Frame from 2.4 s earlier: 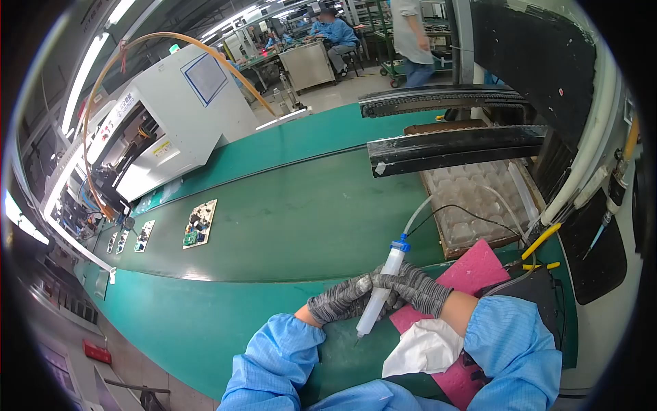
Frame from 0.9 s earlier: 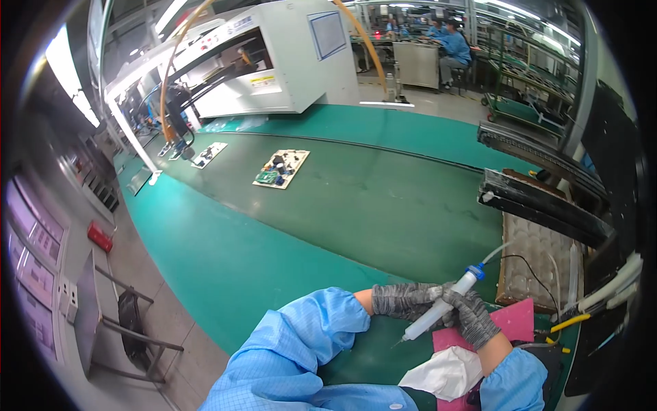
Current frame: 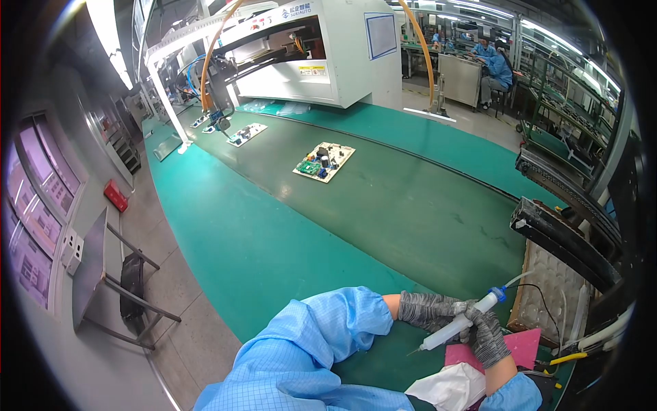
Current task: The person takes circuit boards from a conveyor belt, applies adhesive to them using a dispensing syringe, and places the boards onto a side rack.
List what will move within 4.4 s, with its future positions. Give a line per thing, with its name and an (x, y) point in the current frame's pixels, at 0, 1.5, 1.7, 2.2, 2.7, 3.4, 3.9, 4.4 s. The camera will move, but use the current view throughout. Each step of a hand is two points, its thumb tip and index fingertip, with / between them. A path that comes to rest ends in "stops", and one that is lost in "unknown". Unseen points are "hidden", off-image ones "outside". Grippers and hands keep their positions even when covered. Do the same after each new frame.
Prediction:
dispensing syringe with blue cap: (462, 321) (460, 321) (461, 322) (463, 319) (482, 299) (481, 298) (486, 289) (495, 285)
cream and green circuit board: (324, 162) (324, 162) (324, 162) (324, 162) (324, 162) (344, 163) (368, 189) (388, 205)
left hand: (462, 304)/(470, 316) (461, 306)/(472, 314) (461, 306)/(471, 314) (460, 294)/(475, 315) (453, 274)/(475, 295) (352, 191)/(342, 172) (384, 222)/(377, 197) (376, 234)/(372, 207)
right hand: (470, 310)/(472, 307) (469, 309)/(470, 307) (470, 309)/(469, 307) (470, 310)/(472, 304) (495, 280)/(490, 282) (490, 282)/(491, 282) (492, 278)/(495, 276) (500, 274)/(505, 273)

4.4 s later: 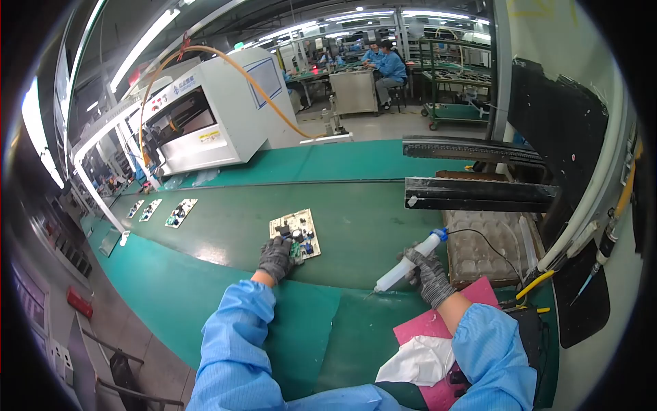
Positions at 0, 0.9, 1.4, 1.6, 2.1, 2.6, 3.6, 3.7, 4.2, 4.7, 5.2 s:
dispensing syringe with blue cap: (411, 261) (428, 257) (428, 253) (427, 254) (433, 251) (431, 253) (430, 254) (430, 255) (430, 255) (444, 246) (449, 259)
cream and green circuit board: (295, 235) (340, 283) (343, 279) (343, 279) (344, 279) (344, 279) (345, 279) (344, 279) (344, 280) (350, 281) (366, 304)
left hand: (300, 262)/(290, 242) (383, 337)/(375, 308) (381, 337)/(377, 307) (382, 336)/(378, 306) (380, 335)/(376, 307) (380, 335)/(375, 306) (383, 335)/(376, 307) (383, 335)/(376, 306) (382, 335)/(376, 307) (384, 337)/(377, 307) (378, 315)/(380, 299)
right hand: (408, 250)/(416, 248) (417, 255)/(434, 242) (419, 251)/(437, 239) (419, 251)/(436, 239) (421, 249)/(442, 235) (419, 250)/(437, 239) (419, 253)/(435, 242) (419, 252)/(435, 241) (421, 250)/(435, 241) (450, 233)/(452, 230) (464, 234)/(453, 239)

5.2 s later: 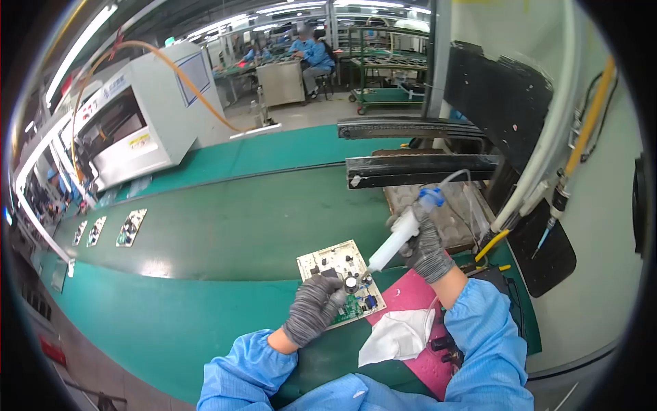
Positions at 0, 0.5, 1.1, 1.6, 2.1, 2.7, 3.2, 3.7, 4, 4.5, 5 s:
dispensing syringe with blue cap: (403, 231) (368, 264) (368, 261) (367, 263) (392, 237) (424, 221) (434, 207) (454, 202) (440, 209) (399, 236) (397, 233)
cream and green circuit board: (341, 284) (336, 285) (336, 284) (338, 283) (340, 285) (358, 281) (269, 246) (262, 255) (262, 255) (307, 151) (385, 136)
left hand: (344, 296)/(342, 281) (346, 307)/(352, 303) (346, 305)/(351, 298) (347, 302)/(353, 300) (339, 293)/(338, 277) (362, 320)/(349, 289) (220, 231)/(241, 230) (227, 258)/(236, 254) (229, 260)/(235, 257) (260, 157)/(269, 154) (352, 131)/(353, 136)
right hand: (415, 205)/(403, 212) (367, 250)/(358, 256) (359, 264)/(355, 269) (362, 260)/(359, 259) (385, 237)/(387, 228) (417, 214)/(423, 212) (425, 201)/(432, 198) (440, 198)/(454, 194) (428, 205)/(435, 203) (389, 229)/(392, 236) (387, 227)/(390, 231)

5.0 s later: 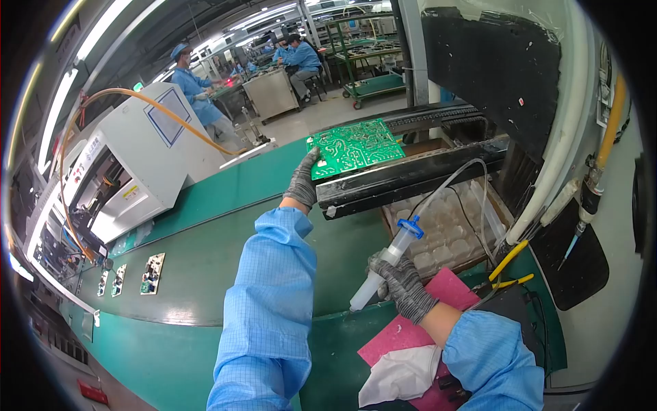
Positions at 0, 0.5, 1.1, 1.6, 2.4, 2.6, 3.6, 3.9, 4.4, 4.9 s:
dispensing syringe with blue cap: (385, 265) (385, 265) (381, 268) (383, 266) (385, 267) (384, 267) (379, 271) (386, 265) (388, 258) (396, 248)
cream and green circuit board: (152, 273) (152, 273) (152, 273) (152, 273) (152, 273) (152, 273) (152, 273) (153, 272) (198, 286) (252, 277)
left hand: (318, 149)/(324, 152) (322, 155)/(326, 157) (265, 201)/(266, 202) (176, 309)/(162, 308) (176, 312)/(167, 309) (175, 312)/(168, 310) (171, 294)/(158, 287) (162, 281)/(156, 279) (229, 289)/(221, 274) (271, 300)/(253, 279)
right hand: (371, 262)/(377, 263) (372, 259)/(375, 262) (372, 261)/(376, 257) (374, 258)/(377, 255) (379, 260)/(382, 253) (379, 260)/(381, 253) (375, 264)/(376, 257) (381, 257)/(387, 257) (381, 254)/(388, 248) (386, 242)/(395, 239)

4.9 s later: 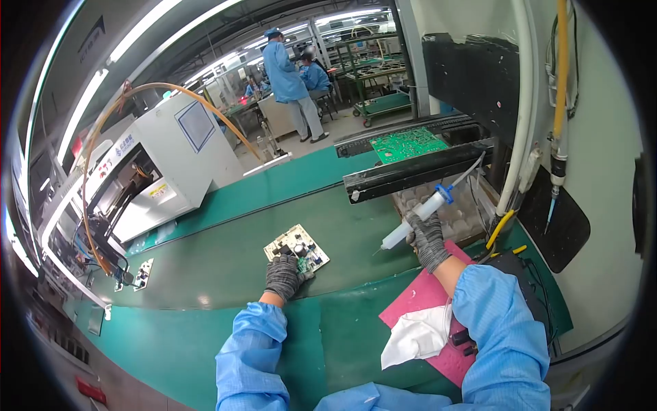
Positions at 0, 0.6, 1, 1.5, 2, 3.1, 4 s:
dispensing syringe with blue cap: (417, 218) (405, 230) (397, 235) (394, 236) (393, 237) (419, 220) (414, 222)
cream and green circuit board: (297, 253) (353, 289) (351, 289) (351, 290) (352, 290) (284, 266) (375, 145)
left hand: (311, 274)/(295, 257) (385, 321)/(364, 299) (383, 322)/(362, 300) (383, 322)/(363, 301) (382, 322)/(363, 300) (235, 271)/(262, 268) (347, 148)/(349, 153)
right hand: (409, 212)/(415, 212) (394, 230)/(402, 225) (384, 237)/(395, 227) (383, 237)/(393, 229) (383, 237)/(391, 229) (410, 216)/(420, 214) (404, 217)/(412, 217)

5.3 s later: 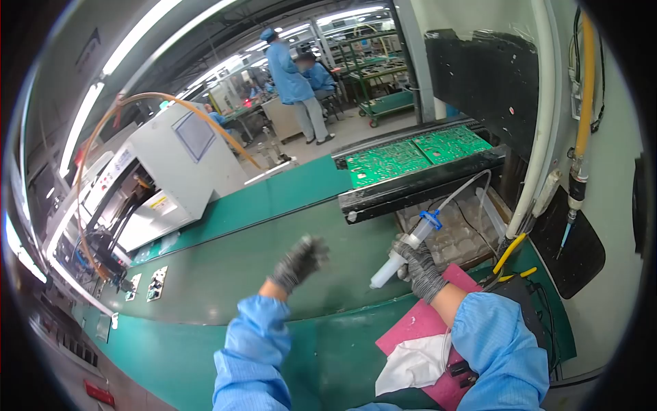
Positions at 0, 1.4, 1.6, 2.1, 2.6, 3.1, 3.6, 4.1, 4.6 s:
dispensing syringe with blue cap: (404, 251) (364, 312) stops
left hand: (307, 239)/(322, 241) (346, 308)/(372, 316) (352, 307)/(374, 316) (351, 310)/(374, 317) (354, 311)/(377, 313) stops
right hand: (396, 244)/(398, 241) (359, 296)/(358, 307) (363, 295)/(364, 304) (361, 300)/(360, 306) stops

